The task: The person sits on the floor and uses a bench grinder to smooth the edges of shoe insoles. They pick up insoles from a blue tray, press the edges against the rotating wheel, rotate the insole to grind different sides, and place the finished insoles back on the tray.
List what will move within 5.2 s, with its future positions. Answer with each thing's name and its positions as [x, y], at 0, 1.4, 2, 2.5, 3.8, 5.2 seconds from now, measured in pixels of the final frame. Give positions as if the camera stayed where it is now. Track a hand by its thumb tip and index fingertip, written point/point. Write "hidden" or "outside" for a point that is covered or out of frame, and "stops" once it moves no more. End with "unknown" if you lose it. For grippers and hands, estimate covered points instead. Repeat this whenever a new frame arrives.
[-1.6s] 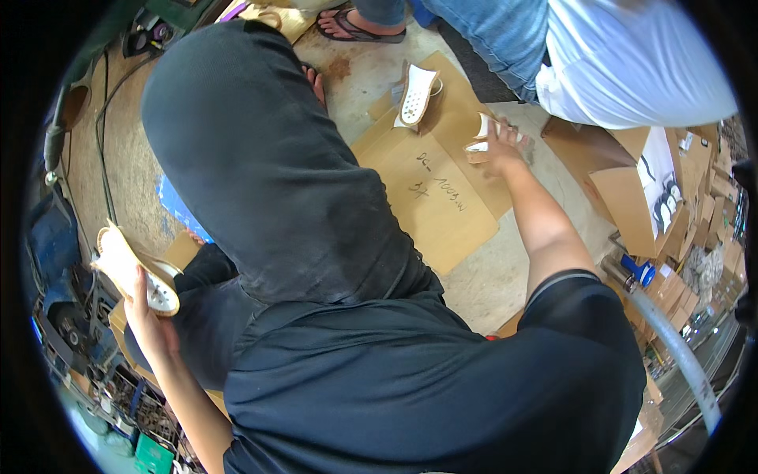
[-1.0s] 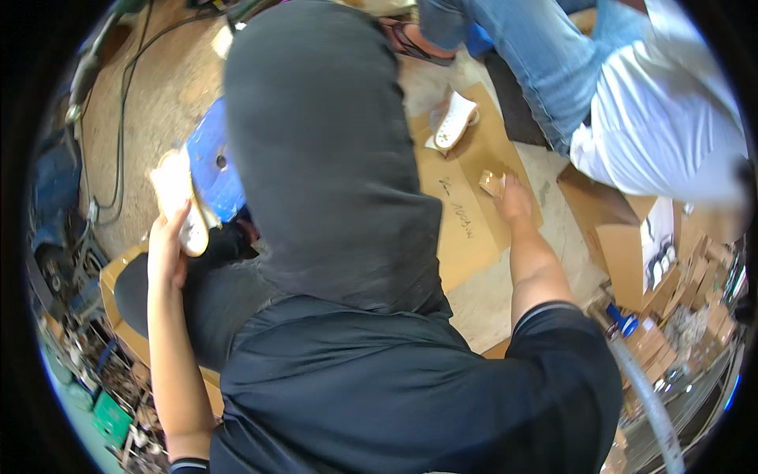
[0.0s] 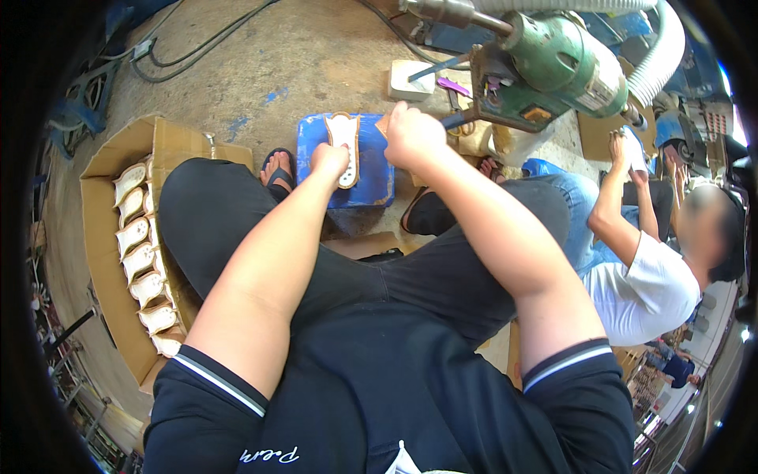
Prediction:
white insole with cork-patterned edge: [343, 147] [333, 119] [383, 77] [391, 60] [383, 34] [386, 29]
white insole with cork-patterned edge: [386, 124] [334, 165] stops
white insole with cork-patterned edge: hidden [374, 165] [381, 130] stops
left hand: [346, 146]/[337, 151] [319, 121]/[316, 118] [358, 38]/[388, 50] [366, 21]/[397, 30] outside/[386, 6] [358, 2]/[388, 10]
right hand: [395, 138]/[405, 119] [367, 128]/[396, 106] [395, 84]/[391, 57] [403, 66]/[398, 39] [398, 37]/[385, 28] [409, 37]/[389, 28]

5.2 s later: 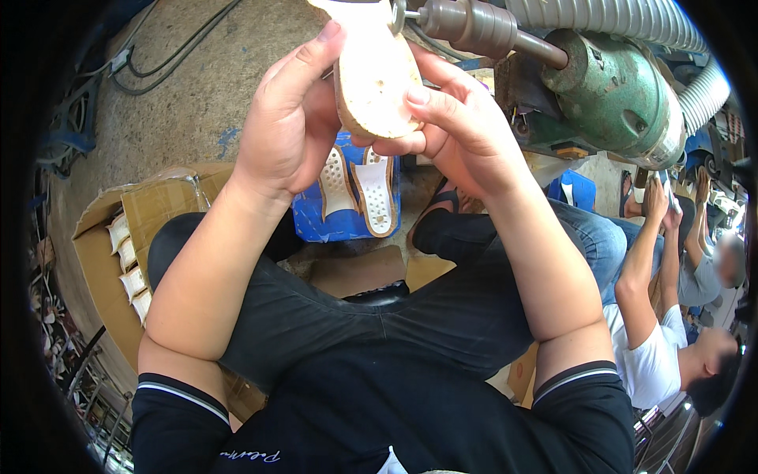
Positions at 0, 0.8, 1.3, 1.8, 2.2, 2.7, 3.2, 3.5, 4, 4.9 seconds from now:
white insole with cork-patterned edge: [374, 65] [366, 54] [374, 47] [369, 35] [366, 26] [354, 30] [361, 28] [355, 26] [352, 17] [316, 23]
left hand: [320, 28]/[376, 27] [330, 23]/[365, 21] [341, 42]/[374, 30] [325, 19]/[367, 15] [328, 1]/outside [334, 21]/[349, 11] [334, 8]/[366, 5] outside outside [336, 31]/[345, 11]
right hand: [410, 90]/[382, 50] [400, 96]/[377, 59] [408, 99]/[388, 60] [398, 75]/[376, 43] [398, 55]/[370, 35] [394, 75]/[372, 55] [383, 67]/[374, 40] [380, 58]/[366, 38] [380, 48]/[361, 38] [390, 57]/[370, 43]

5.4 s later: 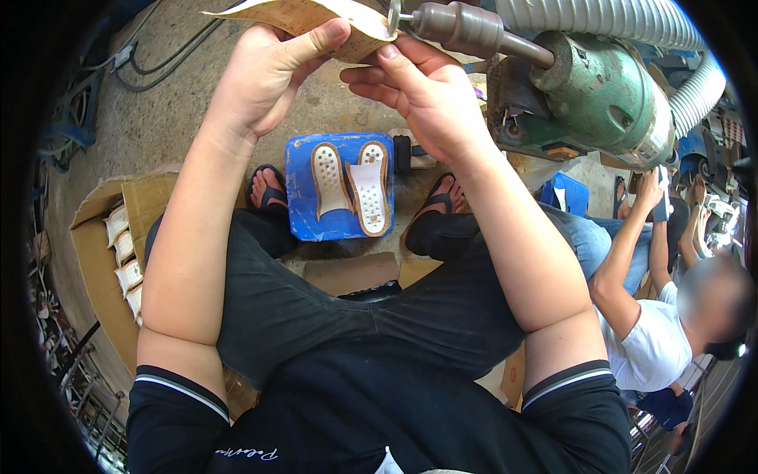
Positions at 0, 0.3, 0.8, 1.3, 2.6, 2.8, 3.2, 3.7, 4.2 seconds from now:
white insole with cork-patterned edge: [310, 17] [304, 16] [294, 43] [298, 53] [310, 61] [322, 69] [334, 62] [350, 89] [355, 102]
left hand: [333, 28]/[338, 13] [342, 36]/[338, 15] [376, 59]/[369, 36] [357, 69]/[359, 49] [386, 52]/[384, 27] [379, 49]/[379, 18] [378, 39]/[365, 10] [376, 91]/[352, 48] [326, 51]/[367, 53]
right hand: [384, 49]/[361, 41] [387, 45]/[362, 40] [390, 44]/[367, 38] [393, 60]/[369, 46] [394, 44]/[372, 24] [395, 43]/[372, 26] [384, 39]/[360, 33] [387, 83]/[369, 65] [386, 107]/[366, 75]

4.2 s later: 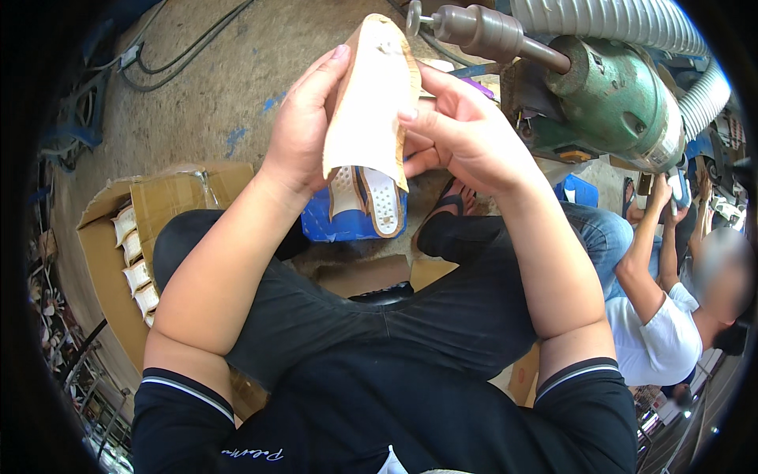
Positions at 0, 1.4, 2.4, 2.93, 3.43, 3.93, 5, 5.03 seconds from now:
white insole with cork-patterned edge: [372, 104] [373, 59] [379, 57] [386, 37] [391, 50] [386, 37] [379, 34] [380, 33]
left hand: [341, 52]/[383, 55] [341, 2]/[382, 2] [329, 17]/[375, 10] outside/[380, 1] [339, 17]/[381, 16] [335, 5]/[380, 7] [337, 7]/[365, 12] [339, 6]/[367, 11]
right hand: [405, 111]/[383, 77] [399, 64]/[384, 40] [412, 90]/[385, 54] [418, 62]/[399, 44] [452, 82]/[409, 51] [439, 68]/[399, 37] [442, 71]/[416, 58] [442, 71]/[415, 57]

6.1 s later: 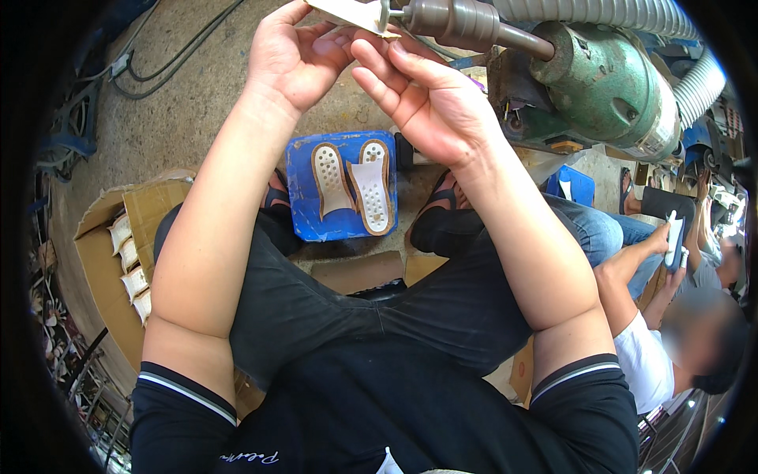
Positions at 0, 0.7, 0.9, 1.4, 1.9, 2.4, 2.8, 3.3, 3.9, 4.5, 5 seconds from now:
white insole with cork-patterned edge: [352, 12] [347, 10] [345, 9] [345, 20] [332, 57] [349, 96] [357, 124] [354, 137] [356, 133] [344, 124] [299, 137]
left hand: outside outside outside [310, 4]/[337, 8] [288, 36]/[328, 24] [307, 53]/[361, 47] [310, 79]/[352, 65] [315, 60]/[367, 70] [336, 49]/[378, 65] [311, 45]/[363, 67] [298, 103]/[295, 97]
right hand: [403, 47]/[388, 36] [395, 35]/[381, 28] [394, 33]/[381, 27] [388, 44]/[373, 36] [391, 84]/[369, 80] [391, 76]/[375, 90] [377, 80]/[368, 109] [364, 99]/[371, 124] [374, 81]/[370, 119] [381, 75]/[368, 118] [351, 189]/[391, 139]

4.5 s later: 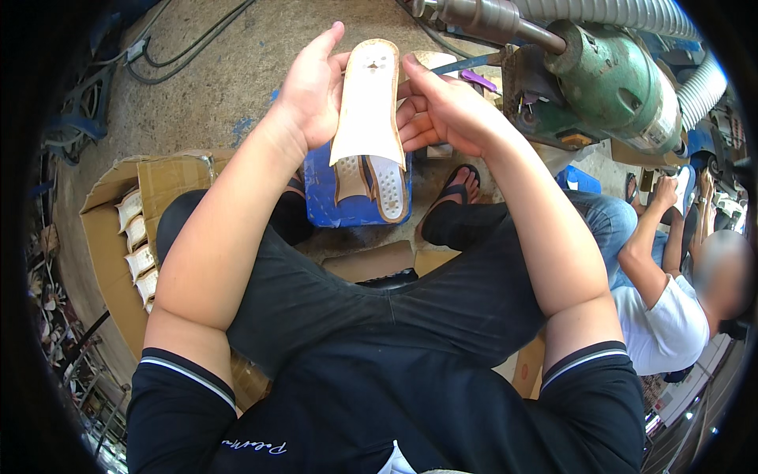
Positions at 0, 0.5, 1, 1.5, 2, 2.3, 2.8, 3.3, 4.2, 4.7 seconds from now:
white insole with cork-patterned edge: [370, 104] [319, 122] [314, 168] [318, 167] [323, 183] stops
white insole with cork-patterned edge: [349, 175] [349, 175] [350, 175] [344, 171] [371, 118] [393, 92] [416, 54] [417, 37] [412, 42] [395, 59]
left hand: [342, 30]/[389, 55] [320, 89]/[317, 83] [306, 141]/[304, 145] [309, 135]/[306, 129] [363, 57]/[396, 97] [354, 54]/[395, 63] [335, 23]/[397, 31] [327, 17]/[404, 22] outside/[408, 0] [334, 28]/[390, 28]
right hand: [407, 61]/[391, 103] [368, 175]/[408, 130] [364, 171]/[363, 126] [336, 134]/[357, 116] [388, 157]/[355, 142] [397, 112]/[414, 65] [417, 114]/[402, 59] [443, 112]/[408, 68] [426, 76]/[399, 44] [421, 103]/[396, 60]

